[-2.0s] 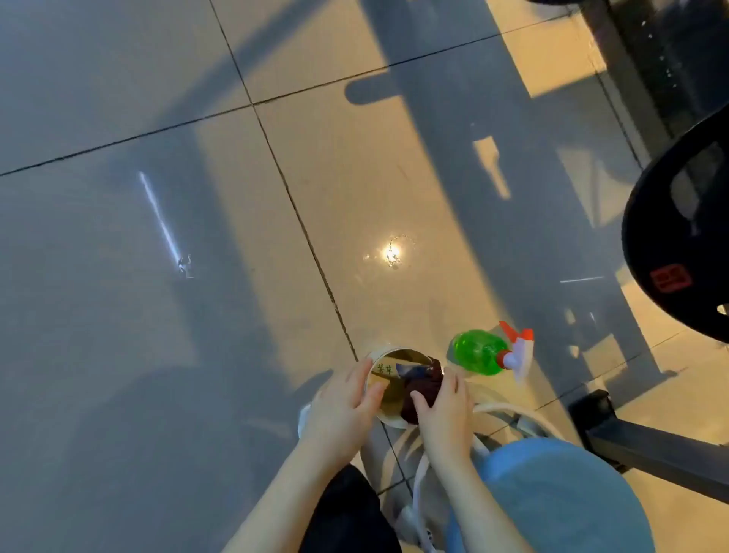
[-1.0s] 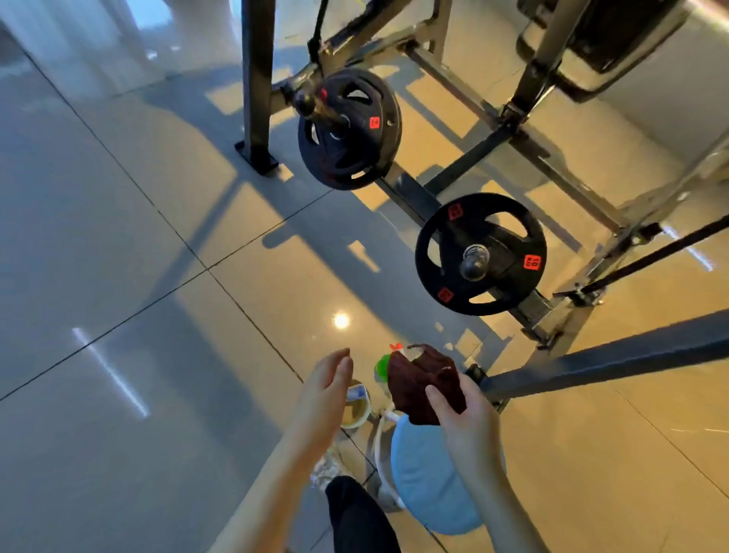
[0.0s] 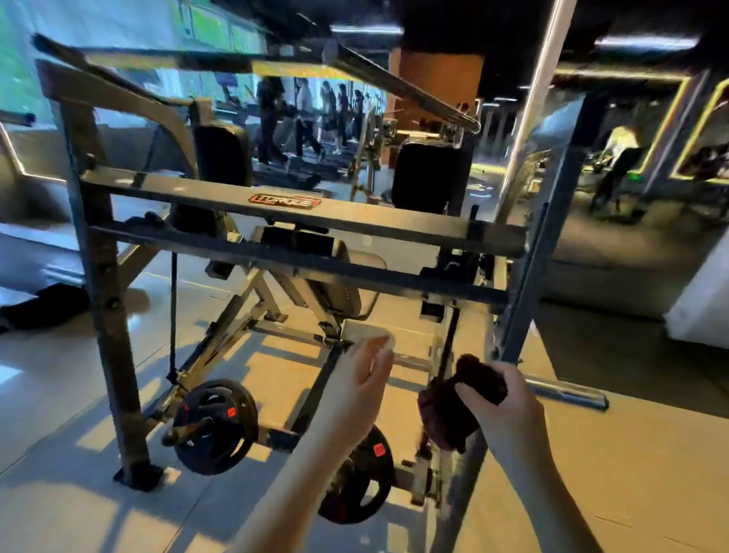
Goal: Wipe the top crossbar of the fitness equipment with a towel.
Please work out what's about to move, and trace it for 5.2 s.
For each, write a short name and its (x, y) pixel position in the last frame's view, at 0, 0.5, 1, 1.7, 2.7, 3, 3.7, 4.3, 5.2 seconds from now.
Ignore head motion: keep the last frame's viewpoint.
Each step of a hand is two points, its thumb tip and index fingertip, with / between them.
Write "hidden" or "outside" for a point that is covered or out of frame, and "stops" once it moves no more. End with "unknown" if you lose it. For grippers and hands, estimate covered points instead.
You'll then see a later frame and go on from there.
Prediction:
dark reddish-brown towel: (456, 402) (446, 294) (465, 252) (458, 248) (478, 250) (478, 246) (447, 243) (424, 233) (416, 239)
left hand: (390, 349)/(395, 332) (419, 256)/(428, 247) (430, 237)/(436, 216) (436, 231)/(447, 207) (437, 230)/(446, 204) (436, 231)/(445, 205) (400, 233)/(408, 210) (406, 228)/(411, 204) (376, 230)/(383, 206)
right hand: (457, 383)/(473, 366) (458, 275)/(480, 268) (474, 225)/(496, 220) (464, 235)/(479, 222) (487, 226)/(501, 218) (484, 229)/(496, 219) (452, 231)/(463, 220) (416, 230)/(427, 215) (424, 219)/(434, 202)

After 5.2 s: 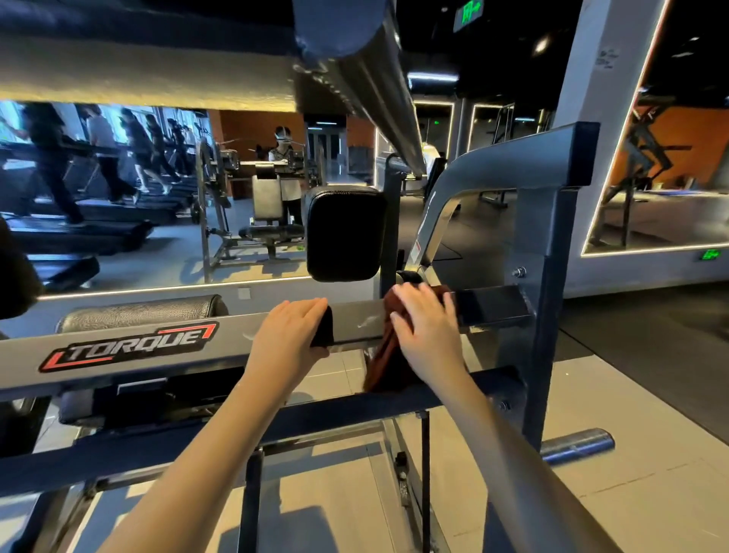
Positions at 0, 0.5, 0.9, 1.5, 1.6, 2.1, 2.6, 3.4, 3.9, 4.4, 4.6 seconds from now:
dark reddish-brown towel: (394, 340) (369, 336) (354, 342) (367, 343) (355, 337) (328, 355) (358, 345) (296, 347) (256, 361) (260, 347) (239, 361)
left hand: (331, 344)/(330, 301) (335, 342)/(332, 301) (337, 338)/(335, 299) (297, 346)/(289, 288) (296, 345)/(287, 289) (291, 356)/(282, 304) (278, 353)/(272, 301) (246, 359)/(231, 303) (220, 377)/(205, 323) (216, 364)/(209, 306) (188, 367)/(179, 308)
right hand: (399, 307)/(401, 278) (364, 302)/(370, 276) (353, 314)/(358, 288) (369, 307)/(374, 284) (355, 309)/(364, 284) (325, 330)/(329, 297) (362, 308)/(371, 284) (287, 320)/(298, 291) (251, 350)/(256, 317) (257, 303)/(266, 289) (233, 353)/(233, 322)

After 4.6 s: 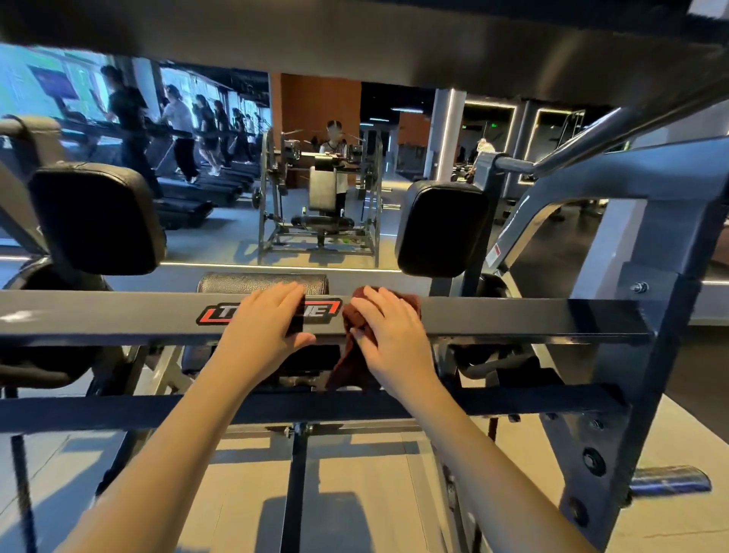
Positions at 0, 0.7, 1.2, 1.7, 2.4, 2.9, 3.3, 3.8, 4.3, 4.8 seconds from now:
dark reddish-brown towel: (358, 339) (347, 325) (350, 330) (352, 340) (343, 333) (287, 321) (256, 331) (252, 340) (224, 317) (149, 334)
left hand: (312, 338)/(307, 282) (302, 337)/(301, 283) (300, 349)/(298, 301) (293, 328)/(295, 279) (282, 315)/(286, 269) (246, 332)/(245, 280) (233, 329)/(232, 275) (198, 334)/(201, 281) (154, 336)/(155, 275) (140, 341)/(145, 284)
right hand: (355, 330)/(353, 302) (342, 324)/(347, 290) (343, 325)/(351, 291) (361, 300)/(374, 277) (350, 299)/(364, 276) (279, 312)/(296, 286) (246, 327)/(260, 296) (251, 313)/(264, 284) (208, 314)/(234, 288) (139, 324)/(167, 293)

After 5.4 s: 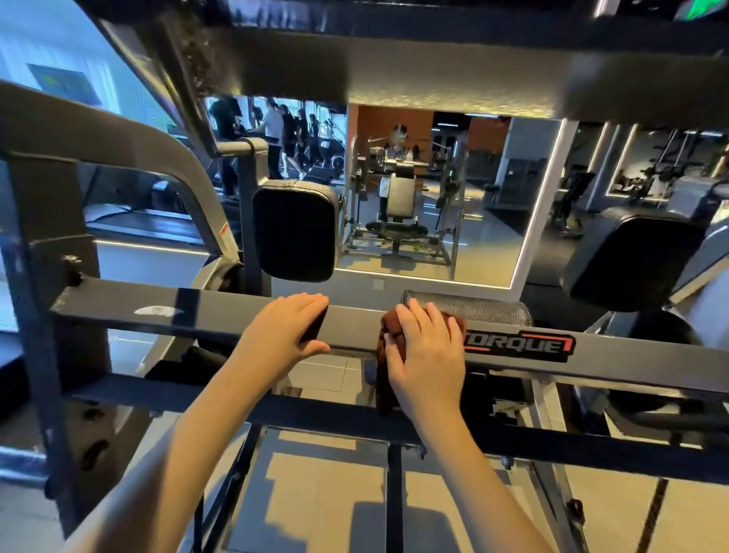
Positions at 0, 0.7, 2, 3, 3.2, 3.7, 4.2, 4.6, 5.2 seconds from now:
dark reddish-brown towel: (392, 344) (327, 359) (282, 338) (264, 340) (285, 344) (277, 343) (210, 327) (181, 336) (166, 326)
left hand: (335, 342)/(332, 290) (268, 352)/(262, 302) (239, 346)/(245, 301) (240, 324)/(237, 275) (237, 335)/(237, 288) (236, 324)/(239, 273) (187, 325)/(196, 276) (147, 328)/(154, 276) (131, 334)/(144, 285)
right hand: (393, 335)/(403, 310) (326, 341)/(330, 310) (288, 283)/(303, 279) (268, 290)/(283, 279) (281, 329)/(286, 306) (277, 308)/(294, 293) (203, 308)/(228, 289) (178, 294)/(204, 279) (159, 312)/(186, 287)

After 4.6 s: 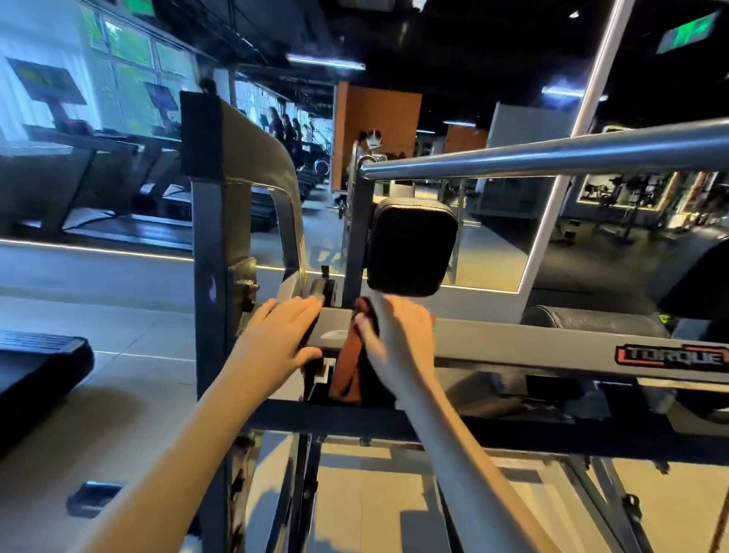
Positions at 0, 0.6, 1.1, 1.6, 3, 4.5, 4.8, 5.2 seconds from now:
dark reddish-brown towel: (355, 359) (343, 350) (326, 346) (332, 342) (262, 348) (294, 354) (307, 336) (284, 337)
left hand: (320, 352)/(320, 299) (296, 359)/(307, 308) (256, 372)/(284, 320) (264, 378)/(281, 322) (228, 315)/(217, 263) (258, 329)/(256, 286) (261, 331)/(258, 283) (245, 321)/(242, 277)
right hand: (355, 317)/(365, 300) (342, 336)/(351, 309) (329, 304)/(329, 293) (322, 311)/(321, 293) (257, 350)/(262, 314) (299, 339)/(309, 309) (306, 338)/(319, 307) (283, 328)/(299, 301)

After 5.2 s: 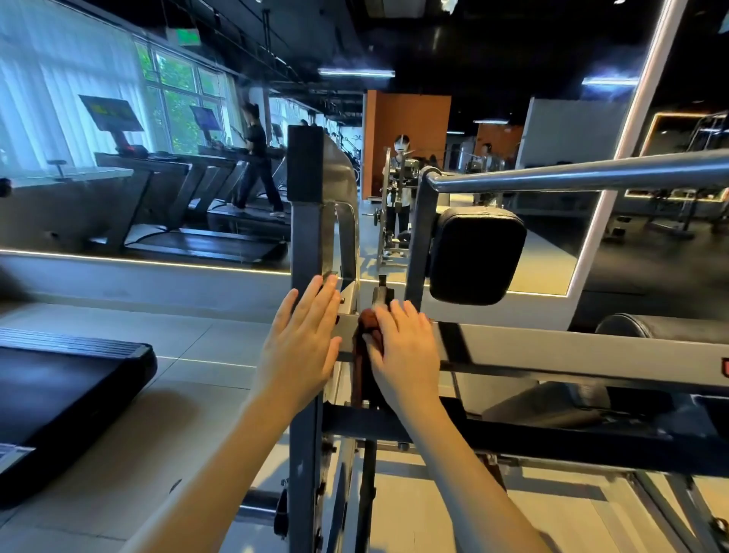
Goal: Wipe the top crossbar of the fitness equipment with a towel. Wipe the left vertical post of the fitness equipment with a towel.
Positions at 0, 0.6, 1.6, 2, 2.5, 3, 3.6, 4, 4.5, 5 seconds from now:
dark reddish-brown towel: (368, 348) (370, 339) (303, 282) (300, 281) (304, 236) (314, 245) (305, 279) (307, 286) (322, 286) (318, 337)
left hand: (339, 334)/(332, 291) (310, 324)/(306, 279) (260, 280)/(295, 273) (264, 281)/(296, 278) (264, 280)/(295, 273) (259, 283)/(295, 276) (266, 320)/(287, 309) (263, 331)/(294, 320) (252, 336)/(288, 327) (252, 332)/(284, 334)
right hand: (367, 339)/(380, 313) (370, 320)/(373, 288) (298, 283)/(311, 250) (295, 283)/(315, 253) (304, 240)/(323, 205) (300, 251)/(335, 222) (298, 283)/(318, 241) (300, 298)/(315, 258) (300, 307)/(312, 270) (294, 363)/(305, 324)

